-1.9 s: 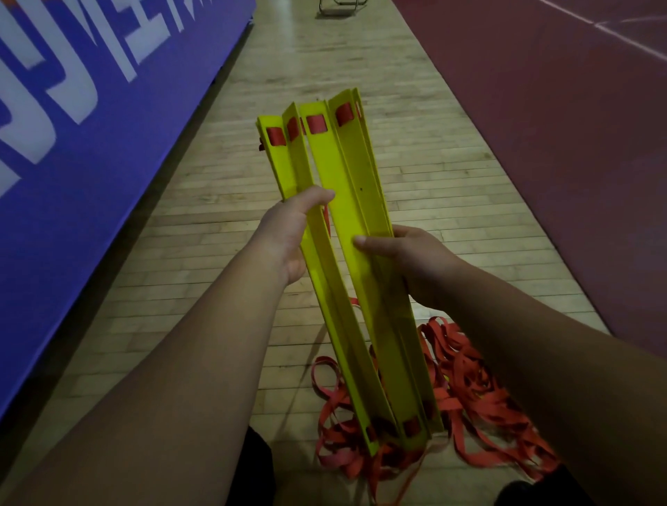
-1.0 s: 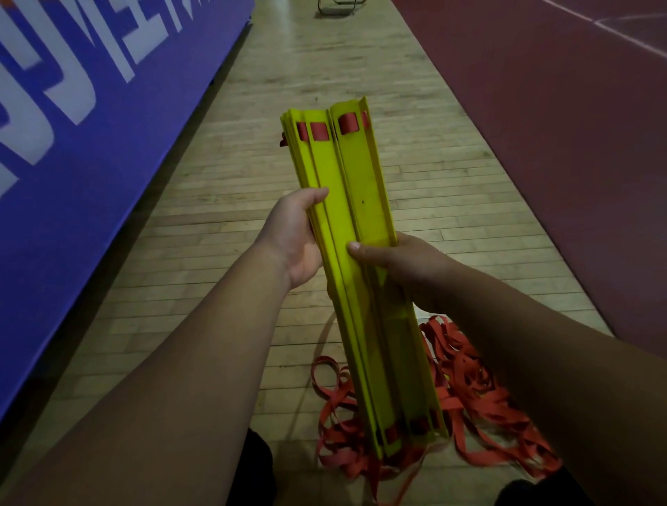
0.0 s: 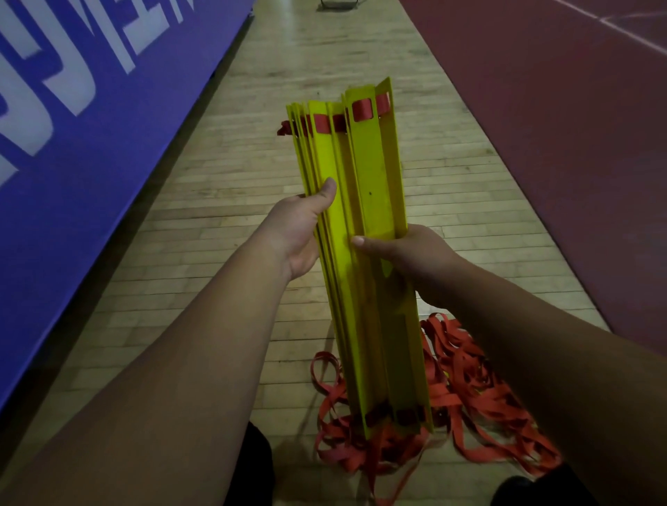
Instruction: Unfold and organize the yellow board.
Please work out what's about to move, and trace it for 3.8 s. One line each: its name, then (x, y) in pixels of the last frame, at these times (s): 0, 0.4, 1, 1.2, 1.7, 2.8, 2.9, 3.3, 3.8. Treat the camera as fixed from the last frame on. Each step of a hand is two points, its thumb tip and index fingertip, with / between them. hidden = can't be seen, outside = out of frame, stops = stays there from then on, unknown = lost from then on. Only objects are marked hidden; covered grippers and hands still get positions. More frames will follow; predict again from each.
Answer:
yellow slatted board bundle: (363, 266) (366, 267) (368, 273) (371, 276) (371, 276) (360, 281) (361, 285) (364, 279) (361, 286)
left hand: (334, 172)/(335, 187) (319, 172)/(320, 188) (325, 197)/(335, 203) (324, 179)/(344, 191) (353, 171)/(350, 190) (347, 189)/(334, 209) (356, 191)/(345, 214) (352, 188)/(353, 215) (353, 184)/(355, 212)
right hand: (356, 239)/(359, 238) (367, 238)/(369, 241) (361, 247)/(355, 248) (360, 248)/(356, 246) (358, 247)/(361, 252) (368, 277)/(355, 286) (366, 282)/(357, 291) (343, 286)/(344, 271) (345, 269)/(344, 273)

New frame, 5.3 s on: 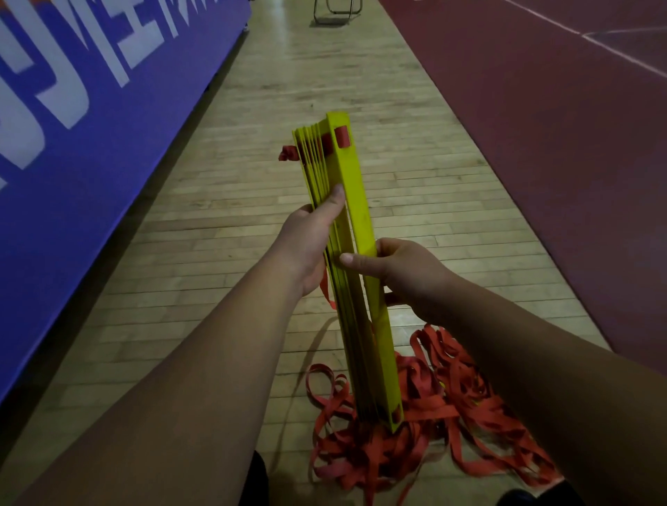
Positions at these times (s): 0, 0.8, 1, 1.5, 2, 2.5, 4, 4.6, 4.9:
yellow slatted board bundle: (356, 276) (360, 282) (362, 287) (380, 301) (369, 289) (371, 294) (385, 308) (401, 321) (399, 318)
left hand: (342, 189)/(349, 203) (328, 166)/(331, 195) (347, 174)/(345, 203) (369, 204)/(376, 215) (353, 173)/(345, 200) (344, 188)/(347, 205) (326, 173)/(271, 170) (325, 185)/(304, 186) (324, 183)/(303, 186)
right hand: (344, 259)/(352, 263) (363, 235)/(349, 257) (331, 300)/(347, 274) (380, 294)/(351, 288) (351, 263)/(356, 259) (350, 258)/(352, 265) (356, 305)/(359, 304) (353, 305)/(366, 310) (356, 307)/(367, 314)

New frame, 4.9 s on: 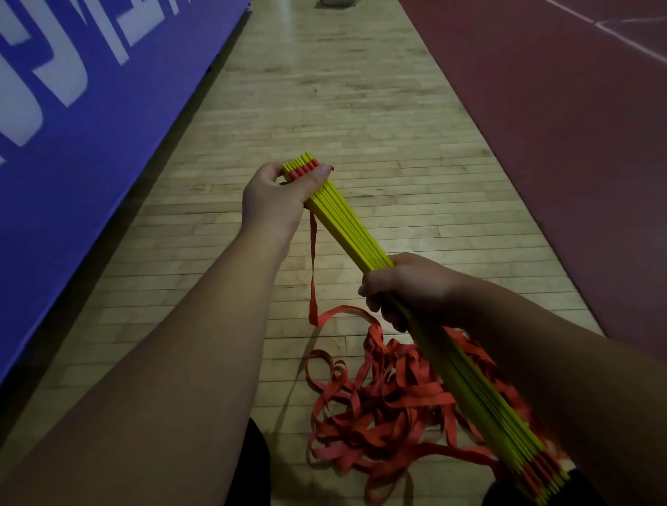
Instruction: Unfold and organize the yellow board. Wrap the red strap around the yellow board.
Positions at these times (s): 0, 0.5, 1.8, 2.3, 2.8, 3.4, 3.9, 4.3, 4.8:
yellow slatted board bundle: (402, 303) (410, 293) (438, 229) (450, 234) (484, 256) (494, 254) (463, 281) (451, 277) (471, 283)
long red strap: (412, 396) (413, 395) (444, 398) (444, 398) (456, 412) (446, 417) (431, 387) (423, 387) (424, 390)
left hand: (329, 164)/(307, 167) (307, 169)/(313, 178) (439, 274)/(427, 275) (420, 263)/(409, 295) (420, 353)/(416, 349) (448, 343)/(430, 340) (353, 204)/(345, 182) (336, 183)/(332, 201) (370, 218)/(369, 229)
right hand: (359, 291)/(370, 298) (373, 285)/(373, 281) (437, 186)/(433, 192) (444, 204)/(441, 210) (478, 211)/(486, 225) (476, 219)/(482, 227) (442, 289)/(445, 287) (436, 294)/(425, 289) (439, 250)/(446, 263)

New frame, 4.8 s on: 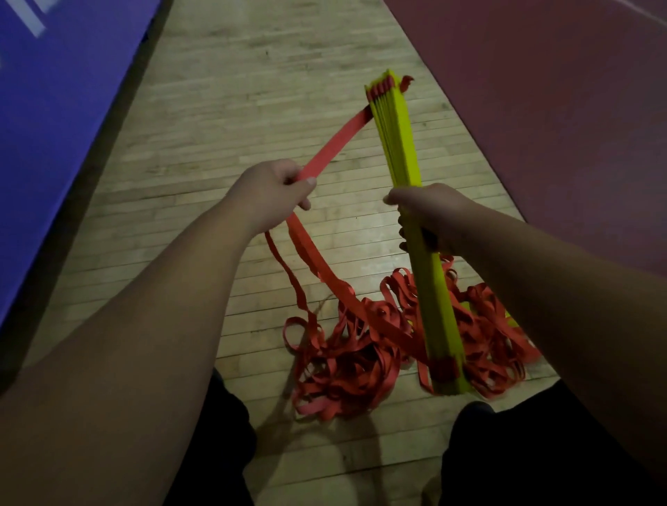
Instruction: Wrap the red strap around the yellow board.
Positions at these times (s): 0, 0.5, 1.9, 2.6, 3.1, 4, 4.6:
yellow slatted board bundle: (417, 230) (419, 229) (426, 221) (426, 235) (409, 236) (401, 241) (406, 219)
long red strap: (380, 334) (382, 336) (379, 333) (375, 329) (370, 331) stops
left hand: (312, 176)/(314, 188) (321, 203)/(293, 211) (305, 177)/(313, 174) (314, 172)/(321, 171) (311, 165)/(316, 164) (296, 173)/(298, 171) (303, 186)/(297, 178)
right hand: (384, 202)/(393, 214) (388, 202)/(403, 212) (410, 203)/(428, 190) (398, 201)/(405, 206) (419, 184)/(405, 196) (386, 191)/(377, 204) (390, 190)/(386, 159)

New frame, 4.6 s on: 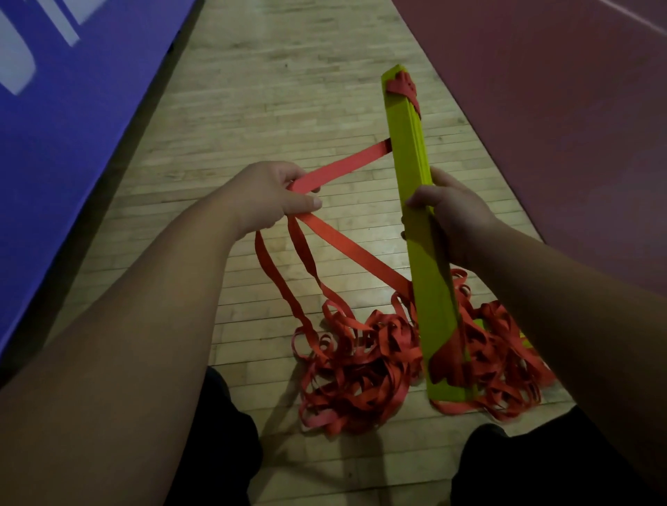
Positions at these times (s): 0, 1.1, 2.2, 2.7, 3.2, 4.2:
yellow slatted board bundle: (425, 235) (414, 252) (431, 245) (417, 256) (397, 260) (392, 264)
long red strap: (384, 346) (387, 347) (384, 349) (379, 350) stops
left hand: (323, 198)/(318, 190) (348, 221)/(346, 208) (337, 264)/(328, 261) (345, 245)/(335, 248) (344, 238)/(330, 245) (340, 244)/(334, 244)
right hand: (410, 205)/(406, 174) (400, 206)/(403, 216) (402, 211)/(417, 207) (383, 227)/(395, 224) (388, 240)/(384, 239) (376, 241)/(376, 239)

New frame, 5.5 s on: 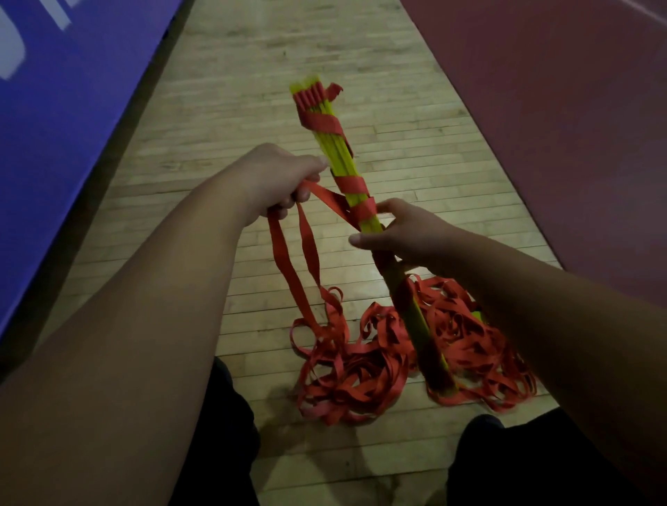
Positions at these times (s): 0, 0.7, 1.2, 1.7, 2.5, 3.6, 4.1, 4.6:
yellow slatted board bundle: (375, 240) (374, 239) (390, 243) (372, 246) (378, 247) (386, 263) (383, 271) (378, 271)
long red strap: (380, 344) (368, 346) (379, 341) (363, 345) (376, 344) (375, 343) (370, 347) (366, 348)
left hand: (326, 157)/(318, 182) (348, 125)/(338, 165) (350, 125)/(329, 181) (359, 114)/(338, 162) (342, 118)/(326, 167) (338, 122)/(326, 171) (328, 136)/(322, 164) (348, 129)/(341, 184)
right hand: (350, 239)/(366, 215) (347, 213)/(338, 226) (337, 231)/(367, 231) (337, 235)/(332, 226) (342, 209)/(357, 228) (335, 217)/(352, 207) (342, 198)/(364, 210) (341, 200)/(360, 199)

